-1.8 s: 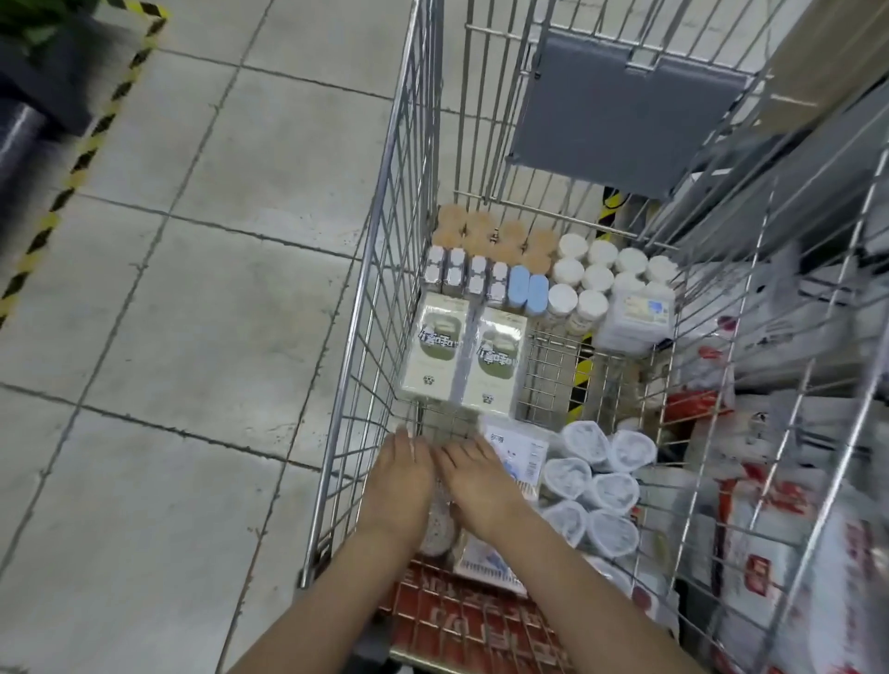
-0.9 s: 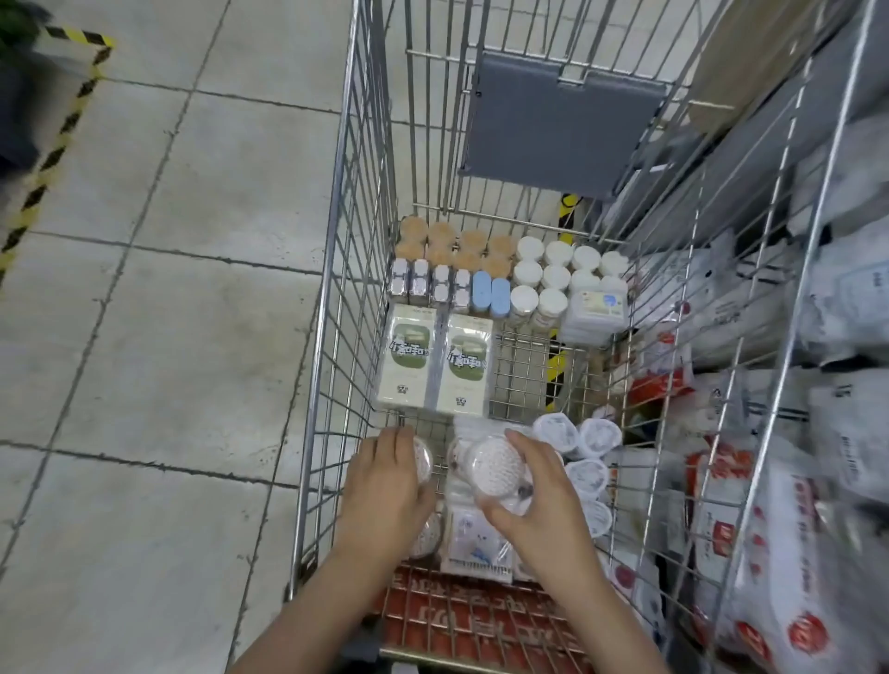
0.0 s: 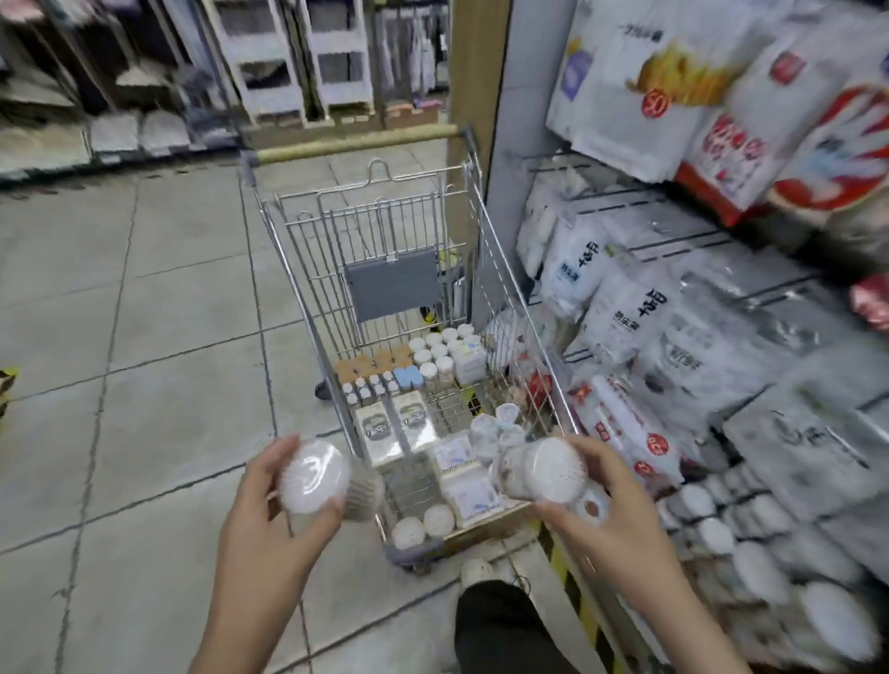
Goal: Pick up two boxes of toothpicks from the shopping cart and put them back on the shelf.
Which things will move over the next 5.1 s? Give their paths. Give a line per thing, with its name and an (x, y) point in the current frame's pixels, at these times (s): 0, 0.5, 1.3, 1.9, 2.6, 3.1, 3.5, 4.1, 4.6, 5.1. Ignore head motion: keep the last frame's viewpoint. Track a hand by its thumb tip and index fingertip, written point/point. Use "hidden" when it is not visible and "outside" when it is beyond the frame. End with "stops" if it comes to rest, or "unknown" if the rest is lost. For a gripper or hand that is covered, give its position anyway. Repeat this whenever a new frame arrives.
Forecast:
round clear toothpick jar with white lid: (331, 482) (541, 617) hidden hidden hidden hidden hidden outside outside outside
round clear toothpick jar with white lid: (542, 470) outside hidden hidden hidden outside outside outside outside outside
left hand: (349, 503)/(308, 445) (510, 597)/(501, 498) unknown
right hand: (529, 507)/(556, 446) outside unknown

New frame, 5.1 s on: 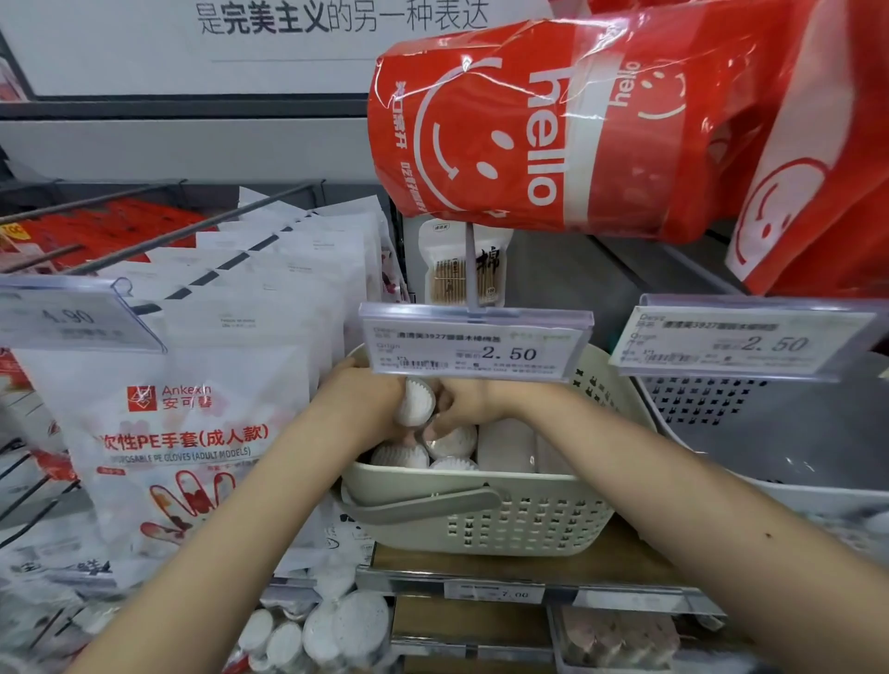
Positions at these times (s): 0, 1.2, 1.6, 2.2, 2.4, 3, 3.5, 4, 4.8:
round clear toothpick jar with white lid: (414, 402) (408, 428) (412, 416) (404, 415) stops
left hand: (425, 419)/(428, 364) (412, 409)/(427, 391) (407, 454)/(409, 416) (455, 433)/(442, 381) (429, 576)/(406, 495) outside unknown
right hand: (424, 432)/(425, 410) (436, 436)/(443, 407) (443, 464)/(430, 397) (483, 435)/(461, 395) (525, 540)/(487, 494) outside unknown

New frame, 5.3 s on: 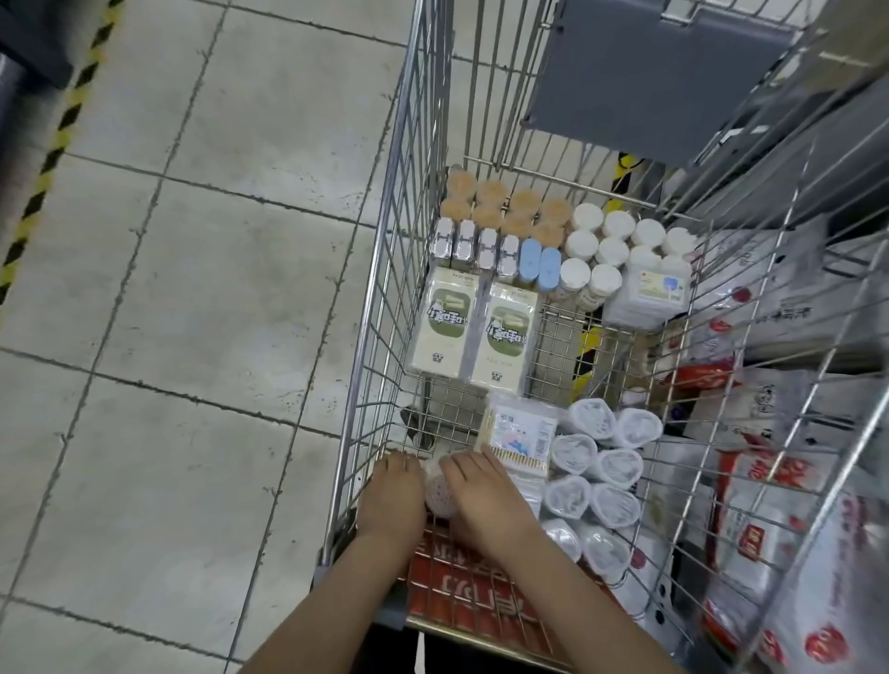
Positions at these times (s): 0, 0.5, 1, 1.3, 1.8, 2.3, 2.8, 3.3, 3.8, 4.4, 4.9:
round clear toothpick jar with white lid: hidden hidden (453, 472) (352, 582) hidden hidden hidden hidden hidden hidden hidden
round clear toothpick jar with white lid: (440, 489) (514, 478) (643, 548) outside hidden hidden hidden hidden hidden hidden hidden
left hand: (406, 481)/(414, 450) (437, 497)/(424, 450) (454, 533)/(445, 433) (386, 634)/(362, 454) unknown
right hand: (457, 505)/(441, 453) (511, 511)/(518, 435) (615, 587)/(679, 522) outside unknown

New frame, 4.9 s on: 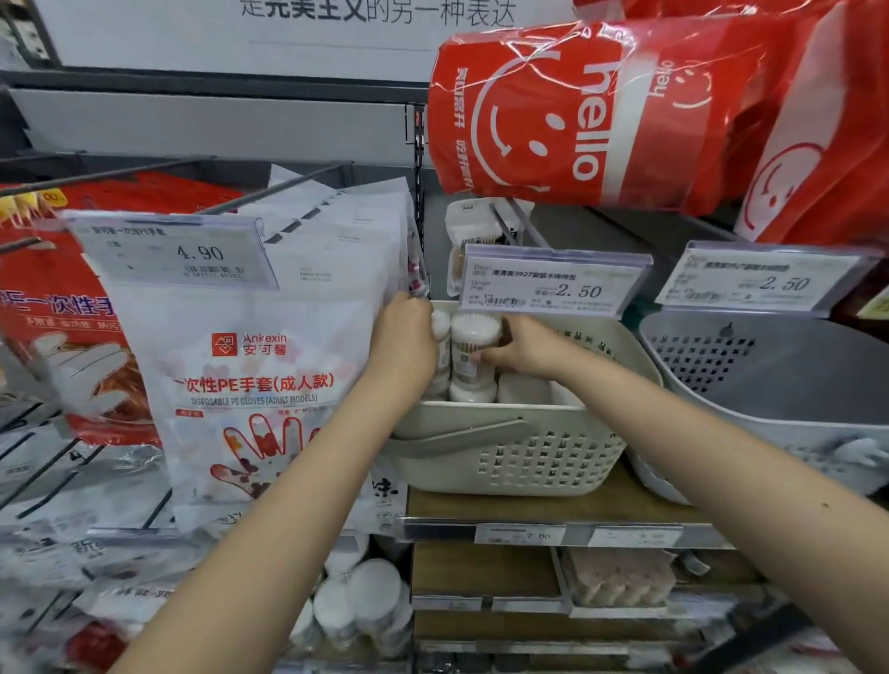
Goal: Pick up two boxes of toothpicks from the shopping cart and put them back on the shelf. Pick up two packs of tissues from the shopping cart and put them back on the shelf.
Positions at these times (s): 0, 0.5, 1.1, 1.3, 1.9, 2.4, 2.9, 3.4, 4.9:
left hand: (417, 326)/(428, 315) (416, 336)/(434, 319) (496, 386)/(492, 335) (481, 520)/(467, 453) outside unknown
right hand: (468, 358)/(469, 316) (470, 358)/(473, 317) (553, 384)/(543, 347) (591, 496)/(564, 462) outside outside outside outside outside

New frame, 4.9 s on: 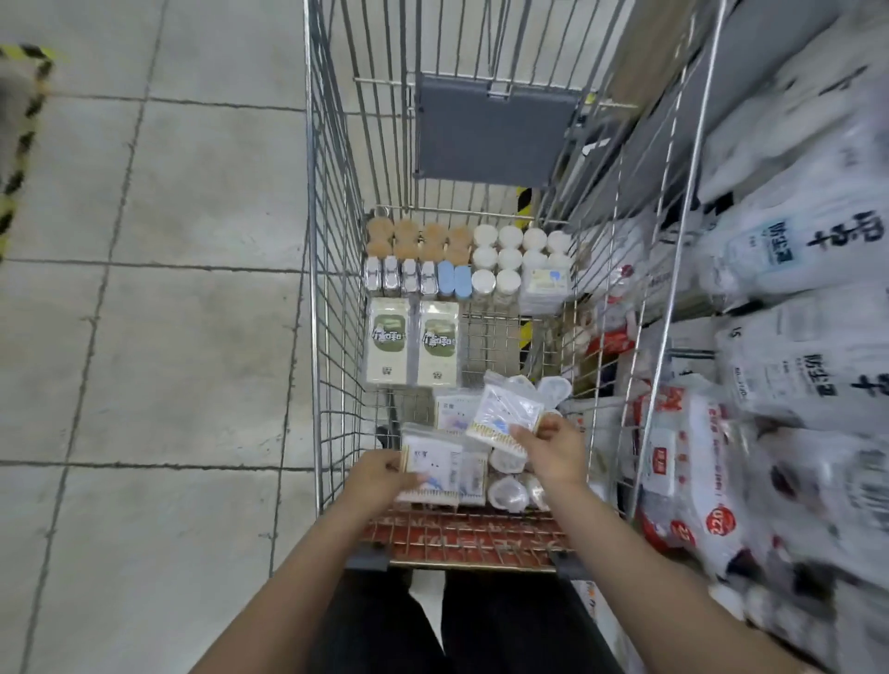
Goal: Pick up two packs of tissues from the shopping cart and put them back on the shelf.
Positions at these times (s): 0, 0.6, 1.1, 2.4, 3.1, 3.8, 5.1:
flat plastic pack of cotton swabs: (432, 466) (358, 527) outside hidden hidden hidden hidden
flat plastic pack of cotton swabs: (506, 414) (568, 580) outside hidden hidden hidden hidden
left hand: (427, 475)/(421, 472) (335, 545)/(342, 541) outside unknown
right hand: (508, 428)/(528, 426) (558, 599)/(568, 562) outside unknown

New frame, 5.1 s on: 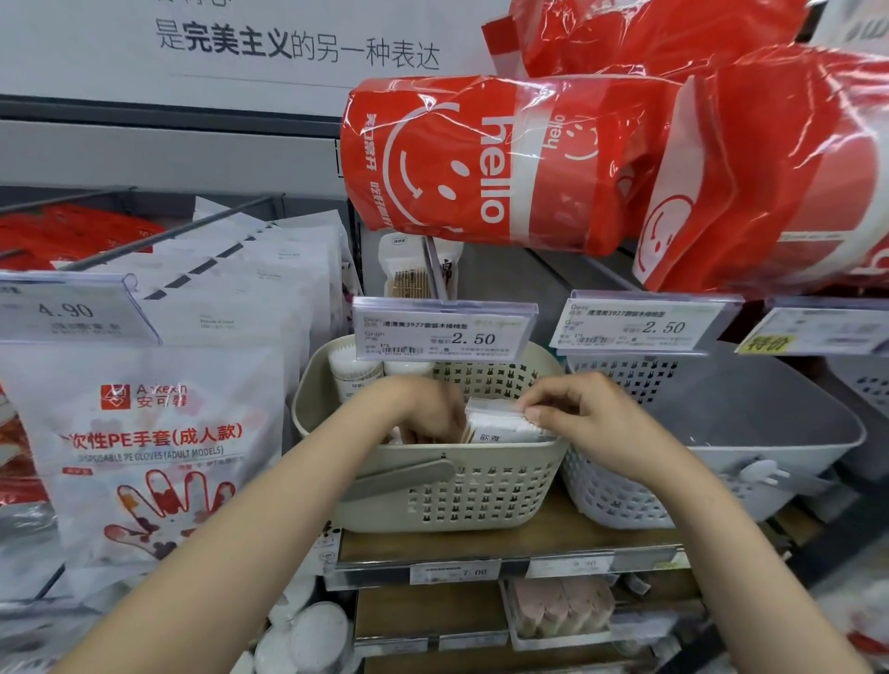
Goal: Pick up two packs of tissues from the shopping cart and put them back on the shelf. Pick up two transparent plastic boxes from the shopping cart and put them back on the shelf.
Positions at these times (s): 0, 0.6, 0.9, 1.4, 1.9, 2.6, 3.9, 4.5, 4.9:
flat plastic pack of cotton swabs: (506, 422) (498, 421) (494, 420) (496, 422) (539, 421) hidden hidden hidden hidden
left hand: (453, 432)/(449, 440) (464, 447)/(471, 456) (454, 445)/(468, 457) (469, 410)/(472, 412) (405, 542)/(395, 498) unknown
right hand: (520, 411)/(510, 414) (507, 439)/(494, 445) (513, 435)/(505, 449) (510, 436)/(506, 441) (499, 489)/(470, 466) outside outside outside outside

